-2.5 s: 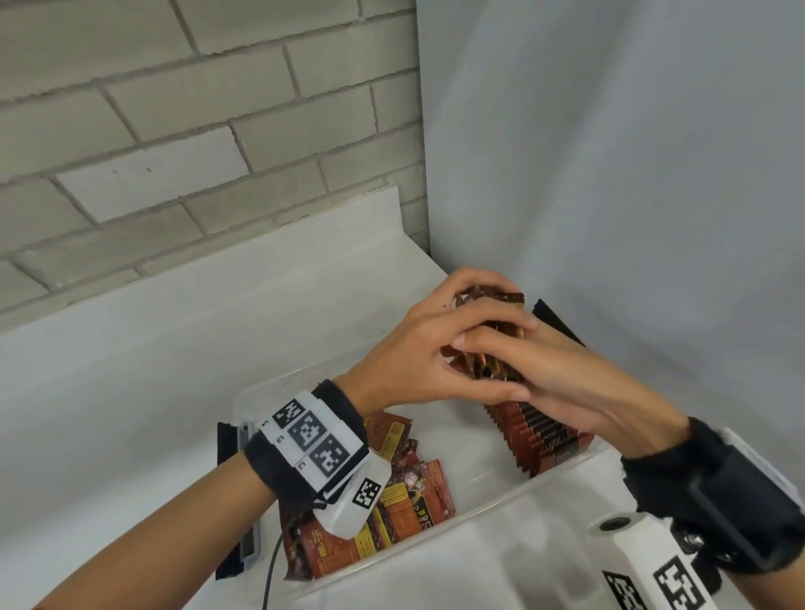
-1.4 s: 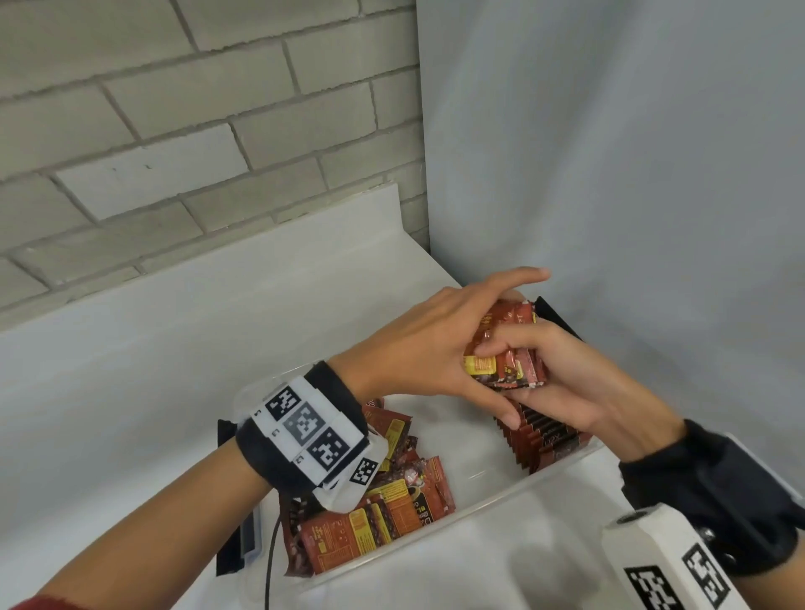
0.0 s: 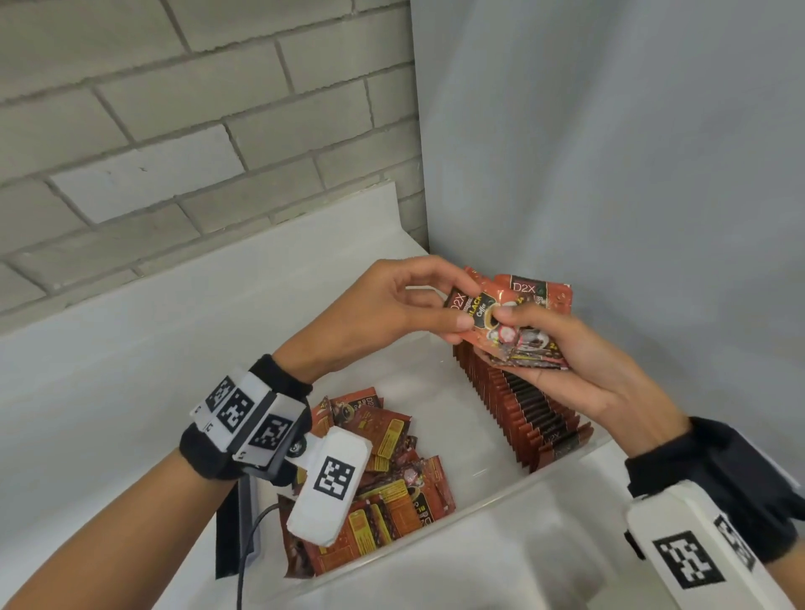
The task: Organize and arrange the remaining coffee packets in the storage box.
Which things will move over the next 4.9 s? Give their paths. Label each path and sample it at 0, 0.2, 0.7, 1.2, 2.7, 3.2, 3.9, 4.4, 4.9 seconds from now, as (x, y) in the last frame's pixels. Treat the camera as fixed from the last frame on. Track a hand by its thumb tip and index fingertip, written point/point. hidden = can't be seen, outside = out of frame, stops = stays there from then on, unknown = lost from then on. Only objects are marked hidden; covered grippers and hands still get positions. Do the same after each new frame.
small stack of red coffee packets: (533, 319) (543, 316) (569, 321) (570, 322) (570, 322) (551, 327) (529, 350) (534, 347) (558, 324)
red coffee packet: (484, 316) (480, 321) (432, 359) (433, 359) (438, 365) (437, 367) (434, 361) (434, 361) hidden
red coffee packet: hidden hidden hidden hidden hidden hidden (510, 347) (494, 336) (436, 362)
left hand: (469, 320)/(476, 291) (452, 321)/(465, 299) (421, 343)/(454, 353) (421, 349)/(451, 340) (420, 336)/(433, 342) (424, 349)/(433, 339) (490, 328)/(499, 300) (464, 325)/(484, 312) (419, 363)/(438, 361)
right hand: (484, 322)/(472, 295) (498, 310)/(478, 288) (551, 287)/(533, 296) (551, 288)/(529, 295) (553, 284)/(529, 292) (543, 305)/(514, 295) (501, 339)/(482, 326) (494, 361)/(475, 332) (537, 301)/(522, 298)

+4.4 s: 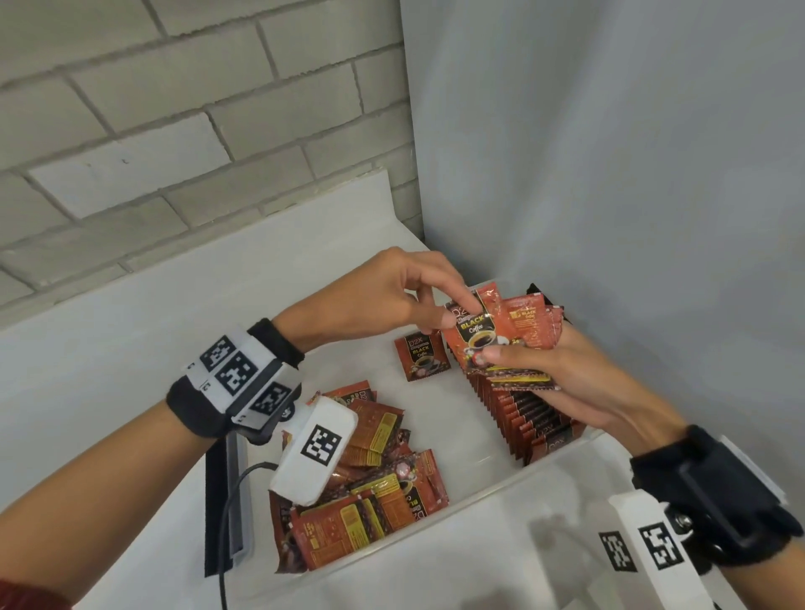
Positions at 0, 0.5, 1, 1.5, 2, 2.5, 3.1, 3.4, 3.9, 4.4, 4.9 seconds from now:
small stack of red coffee packets: (526, 340) (550, 316) (548, 315) (536, 324) (535, 343) (543, 353) (537, 345) (551, 326) (549, 326) (547, 328) (527, 331)
red coffee packet: (478, 332) (425, 356) (428, 350) (429, 350) (423, 354) (423, 354) (423, 354) (423, 354) hidden hidden hidden
red coffee packet: hidden hidden hidden (531, 310) (510, 307) (489, 339) (489, 342) (445, 344) (428, 349) (433, 353) (431, 356)
left hand: (454, 318)/(474, 305) (411, 356)/(430, 353) (411, 345)/(423, 344) (436, 336)/(439, 337) (499, 313)/(501, 284) (469, 317)/(484, 310) (473, 336)/(483, 305) (426, 322)/(450, 316) (415, 342)/(425, 340) (400, 364)/(426, 347) (446, 333)/(459, 326)
right hand: (484, 355)/(466, 324) (528, 292)/(513, 289) (528, 288)/(512, 288) (526, 296)/(500, 292) (537, 283)/(485, 295) (502, 327)/(477, 323) (490, 355)/(480, 321) (538, 290)/(507, 285) (543, 281)/(507, 282) (542, 281)/(506, 283) (519, 304)/(491, 290)

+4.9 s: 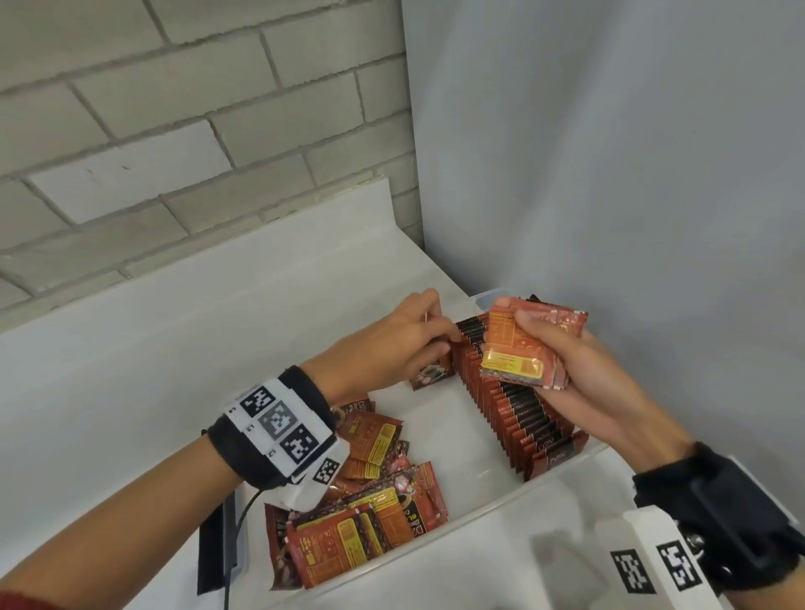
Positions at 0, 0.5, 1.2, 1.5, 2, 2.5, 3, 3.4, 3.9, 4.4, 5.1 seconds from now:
small stack of red coffee packets: (528, 343) (528, 358) (532, 363) (535, 341) (546, 339) (542, 343) (524, 353) (538, 354) (542, 358) (538, 348) (547, 340)
red coffee packet: hidden (504, 329) (477, 364) (449, 339) (429, 361) (432, 363) (432, 364) (432, 364) (432, 364) (432, 364) hidden
red coffee packet: hidden hidden hidden hidden hidden hidden (510, 355) (496, 335) (490, 350) (466, 353) (434, 366)
left hand: (447, 344)/(459, 336) (496, 340)/(507, 311) (465, 334)/(481, 321) (439, 335)/(455, 323) (419, 351)/(448, 365) (419, 344)/(440, 346) (488, 315)/(489, 307) (480, 336)/(488, 313) (456, 318)/(487, 318) (450, 349)/(473, 326) (412, 364)/(449, 359)
right hand: (520, 316)/(492, 301) (553, 302)/(475, 316) (489, 354)/(472, 342) (512, 326)/(487, 315) (544, 298)/(501, 300) (542, 312)/(500, 307) (507, 335)/(486, 322) (548, 314)/(481, 319) (499, 348)/(476, 332) (497, 346)/(482, 330) (535, 307)/(504, 322)

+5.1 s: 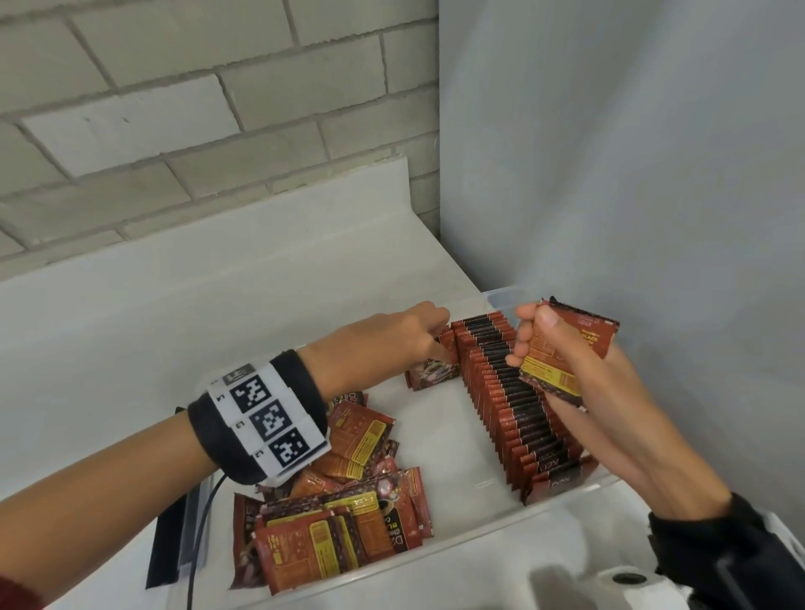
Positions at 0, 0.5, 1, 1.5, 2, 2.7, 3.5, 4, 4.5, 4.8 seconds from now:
small stack of red coffee packets: (566, 351) (561, 353) (543, 355) hidden hidden hidden hidden hidden hidden hidden
red coffee packet: hidden hidden (534, 354) (523, 322) (504, 366) (453, 369) (438, 368) (435, 368) (413, 379) (413, 379)
red coffee packet: hidden hidden hidden (547, 376) (562, 368) (586, 344) (577, 346) (549, 329) (515, 332) (450, 347)
left hand: (411, 359)/(451, 358) (423, 376)/(453, 366) (480, 313)/(488, 311) (498, 322)/(502, 302) (487, 321)/(513, 311) (448, 367)/(465, 359) (428, 367)/(455, 362) (459, 347)/(463, 347) (477, 303)/(488, 338) (436, 333)/(432, 331)
right hand: (556, 311)/(517, 324) (553, 316)/(514, 312) (526, 328)/(498, 314) (577, 317)/(494, 316) (521, 340)/(493, 333) (566, 307)/(549, 293) (579, 315)/(542, 300) (542, 318)/(523, 297) (508, 368)/(500, 343) (527, 339)/(500, 323)

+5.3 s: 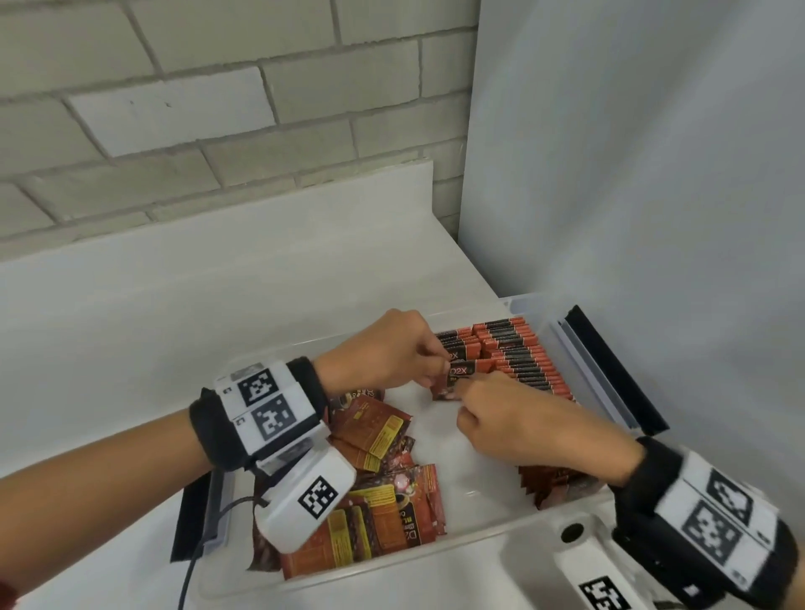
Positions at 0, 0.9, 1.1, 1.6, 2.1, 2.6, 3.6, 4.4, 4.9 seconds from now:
loose bunch of red and yellow coffee packets: (370, 431) (370, 431) (370, 431) (370, 431) (370, 431) (332, 443) (345, 390) (486, 320) (474, 319)
left hand: (449, 361)/(452, 370) (416, 400)/(441, 378) (418, 401)/(456, 373) (424, 402)/(458, 377) (359, 391)/(384, 384) (298, 444)/(336, 386) (343, 367)/(345, 345) (430, 235)/(503, 301) (475, 295)/(505, 304)
right hand: (454, 403)/(455, 408) (458, 389)/(470, 403) (460, 389)/(471, 402) (460, 388)/(468, 402) (403, 432)/(399, 400) (354, 457)/(365, 410) (370, 396)/(336, 380) (505, 312)/(494, 278) (479, 321)/(485, 269)

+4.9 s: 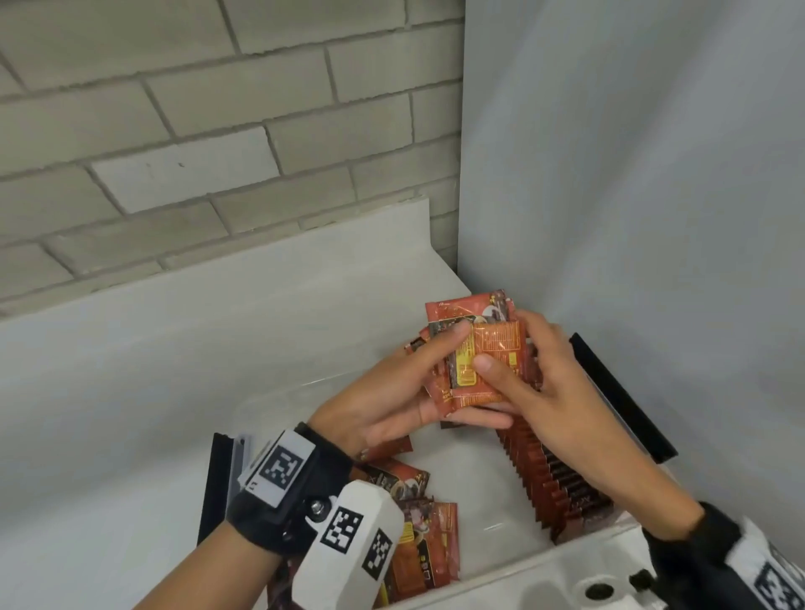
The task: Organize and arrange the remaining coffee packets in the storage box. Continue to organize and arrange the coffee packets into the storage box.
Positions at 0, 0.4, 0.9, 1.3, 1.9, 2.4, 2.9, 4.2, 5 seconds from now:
loose bunch of red and yellow coffee packets: (475, 353) (456, 338) (471, 339) (477, 364) (475, 361) (485, 359) (483, 341) (514, 341) (509, 360)
left hand: (475, 331)/(506, 337) (463, 337)/(471, 315) (454, 325)/(464, 311) (484, 369)/(483, 342) (463, 330)/(481, 333) (473, 339)/(493, 335) (455, 299)/(477, 293) (531, 387)/(505, 249) (530, 406)/(531, 289)
right hand: (480, 357)/(483, 305) (487, 367)/(514, 297) (512, 354)/(509, 323) (495, 380)/(482, 334) (503, 375)/(500, 344) (515, 362)/(501, 336) (501, 368)/(484, 344) (491, 354)/(476, 334) (479, 332)/(456, 332)

